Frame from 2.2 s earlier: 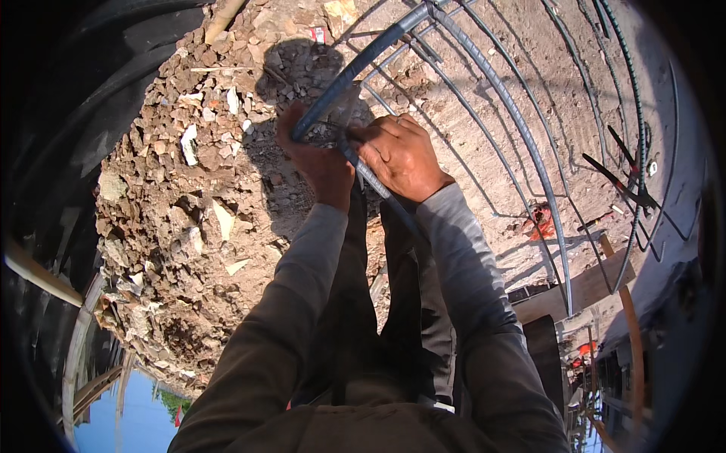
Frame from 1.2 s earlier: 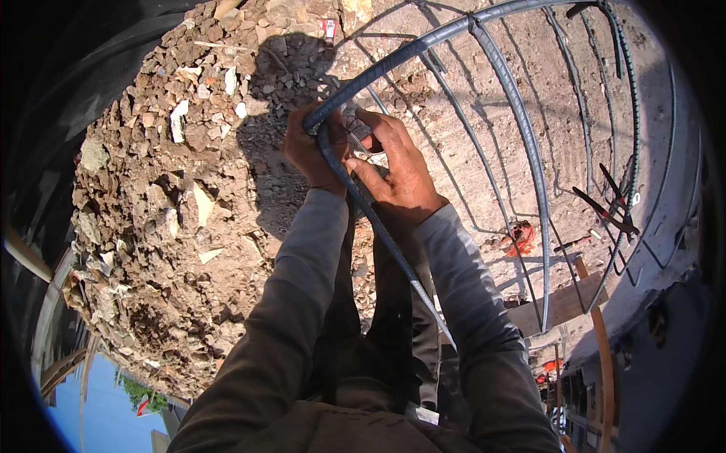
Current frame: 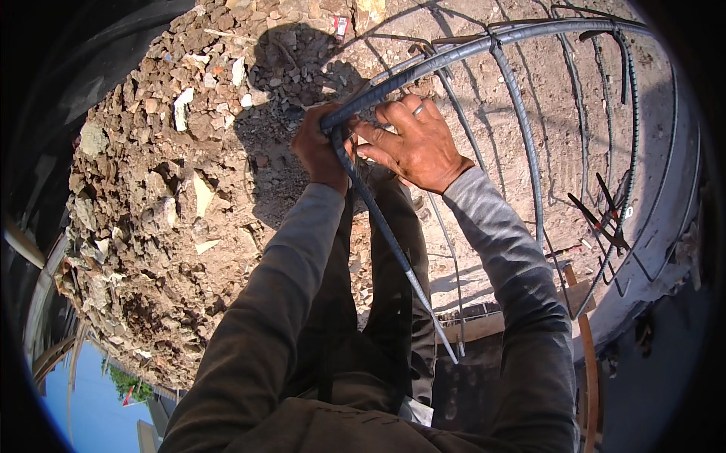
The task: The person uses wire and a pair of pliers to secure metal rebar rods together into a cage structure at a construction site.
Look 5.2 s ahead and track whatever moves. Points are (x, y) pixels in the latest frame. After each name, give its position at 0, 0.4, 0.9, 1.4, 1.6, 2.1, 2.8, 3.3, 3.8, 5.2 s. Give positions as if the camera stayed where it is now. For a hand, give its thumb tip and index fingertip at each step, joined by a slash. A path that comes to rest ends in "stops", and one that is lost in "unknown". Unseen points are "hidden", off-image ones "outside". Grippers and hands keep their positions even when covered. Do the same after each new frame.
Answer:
pliers with black and red handles: (606, 224) (606, 224) (606, 224) (606, 224) (606, 224) (606, 224) (606, 224) (636, 289) (463, 238) (409, 129)
rebar cage: (510, 176) (515, 176) (518, 178) (516, 179) (515, 179) (513, 179) (537, 186) (517, 176) (519, 171) (515, 183)
left hand: (351, 113)/(336, 110) (347, 116)/(336, 110) (363, 119)/(341, 110) (361, 118)/(340, 111) (351, 113)/(337, 108) (347, 110)/(334, 106) (317, 103)/(327, 100) (327, 112)/(323, 104) (341, 124)/(329, 108) (348, 118)/(333, 108)
right hand: (369, 151)/(357, 125) (360, 134)/(362, 129) (383, 151)/(358, 132) (373, 146)/(359, 125) (359, 147)/(360, 130) (352, 131)/(349, 141) (582, 228)/(588, 230) (642, 295)/(645, 279) (435, 271)/(445, 267) (414, 142)/(402, 125)

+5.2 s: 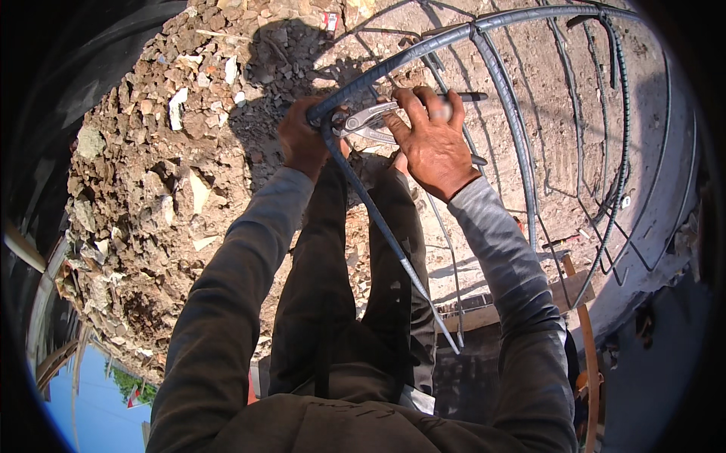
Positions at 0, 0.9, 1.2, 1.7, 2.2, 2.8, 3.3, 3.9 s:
pliers with black and red handles: (397, 119) (418, 153) (433, 156) (372, 133) (427, 152) (369, 139) (417, 155) (367, 141)
left hand: (338, 111)/(323, 102) (423, 159)/(435, 109) (410, 137)/(433, 86) (426, 150)/(439, 123) (414, 157)/(420, 121) (427, 162)/(445, 149) (409, 158)/(426, 128) (419, 172)/(451, 146)
right hand: (402, 132)/(390, 115) (423, 153)/(423, 149) (431, 166)/(434, 130) (443, 176)/(435, 163) (434, 153)/(441, 113) (430, 182)/(431, 179) (427, 163)/(440, 123) (430, 189)/(421, 189)

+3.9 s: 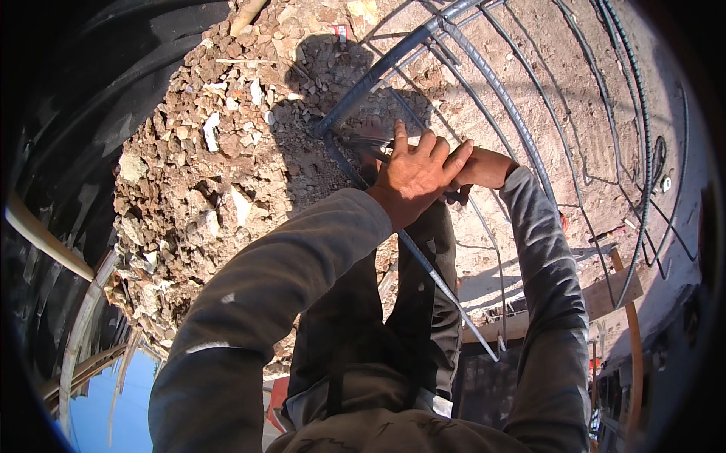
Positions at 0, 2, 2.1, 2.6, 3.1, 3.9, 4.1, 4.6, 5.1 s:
pliers with black and red handles: (383, 148) (370, 139) (369, 141) (370, 151) (363, 147) (438, 170) (437, 166) (374, 144) (429, 162)
left hand: (439, 174)/(465, 143) (417, 128)/(416, 109) (417, 130)/(416, 110) (416, 167)/(426, 151) (424, 161)/(451, 138) (419, 168)/(417, 161) (415, 165)/(414, 165) (431, 160)/(439, 146) (416, 159)/(421, 138)
right hand: (452, 190)/(446, 190) (431, 139)/(425, 114) (427, 134)/(422, 113) (431, 182)/(425, 161) (443, 179)/(444, 169) (451, 195)/(438, 181) (440, 194)/(436, 182) (444, 184)/(447, 174) (438, 166)/(441, 132)

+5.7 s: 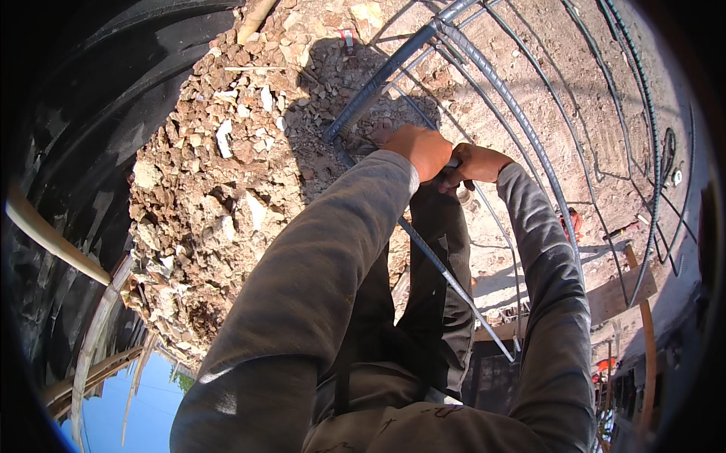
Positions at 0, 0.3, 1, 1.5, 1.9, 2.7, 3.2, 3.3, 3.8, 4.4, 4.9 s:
pliers with black and red handles: (448, 166) (446, 168) (390, 151) (408, 156) (484, 201) (477, 312) (468, 322) (471, 327) (489, 331) (494, 331) (537, 323)
left hand: (429, 165)/(431, 159) (428, 180)/(429, 159) (440, 165)/(460, 141) (451, 190)/(470, 158) (358, 192)/(350, 168) (315, 169)/(315, 155) (294, 238)/(294, 220) (302, 246)/(302, 224) (296, 256)/(298, 237) (295, 275)/(295, 254) (111, 269)/(98, 254)
right hand: (449, 191)/(444, 181) (439, 178)/(452, 140) (454, 184)/(456, 178) (467, 195)/(463, 184) (488, 254)/(486, 222) (445, 329)/(467, 319) (440, 339)/(460, 330) (444, 345)/(463, 335) (463, 344)/(472, 338) (469, 344)/(481, 337) (497, 335)/(512, 324)

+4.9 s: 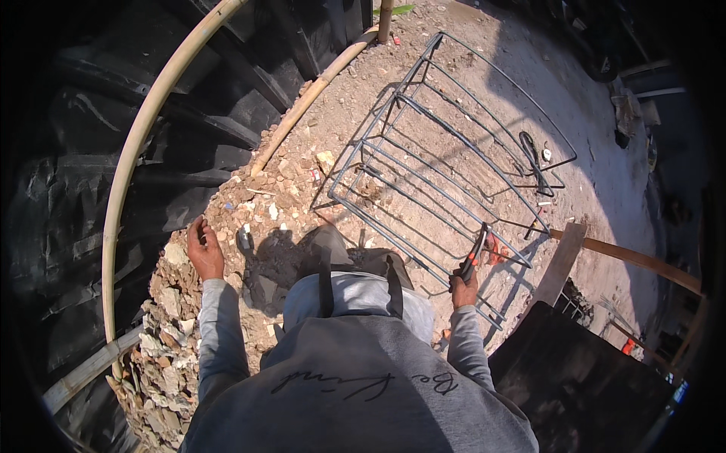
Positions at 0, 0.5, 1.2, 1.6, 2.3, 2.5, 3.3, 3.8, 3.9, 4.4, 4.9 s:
pliers with black and red handles: (473, 254) (432, 222) (422, 224) (421, 240) (389, 223) (378, 224) (397, 155) (426, 147) (433, 163) (358, 181) (314, 133)
left hand: (209, 229)/(203, 217) (133, 176)/(115, 160) (153, 175)/(120, 163) (153, 173)/(120, 164) (144, 189)/(118, 178) (128, 192)/(121, 183) (150, 153)/(131, 142) (294, 6)/(300, 2) outside outside (404, 8)/(404, 13)
right hand: (457, 278)/(462, 268) (420, 241)/(424, 228) (411, 244)/(413, 244) (412, 261)/(416, 257) (373, 242)/(376, 244) (362, 237)/(367, 240) (384, 172)/(388, 174) (409, 155)/(409, 161) (411, 164)/(412, 170) (341, 162)/(338, 166) (297, 117)/(297, 123)

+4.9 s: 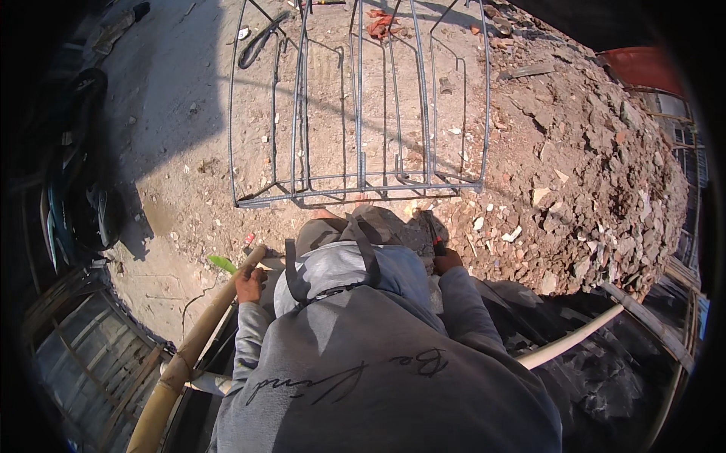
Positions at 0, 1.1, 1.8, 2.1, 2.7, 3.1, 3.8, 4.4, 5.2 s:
pliers with black and red handles: (436, 236) (429, 208) (364, 257) (355, 243) (323, 268) (256, 269) (280, 255) (282, 247) (275, 238)
rebar cage: (357, 102) (357, 102) (357, 102) (357, 102) (357, 102) (357, 102) (357, 102) (357, 102) (301, 101)
left hand: (257, 266)/(256, 261) (236, 272)/(234, 266) (171, 227)/(172, 222) (178, 223)/(178, 220) (171, 189)/(174, 182) (154, 173)/(155, 173) (156, 179)/(157, 179) (228, 36)/(223, 43) (244, 4)/(242, 8)
right hand: (435, 259)/(436, 255) (421, 231)/(424, 229) (352, 277)/(356, 278) (343, 261)/(347, 262) (306, 275)/(308, 277) (238, 270)/(239, 275) (261, 257)/(265, 255) (267, 231)/(273, 234) (264, 225)/(270, 231)

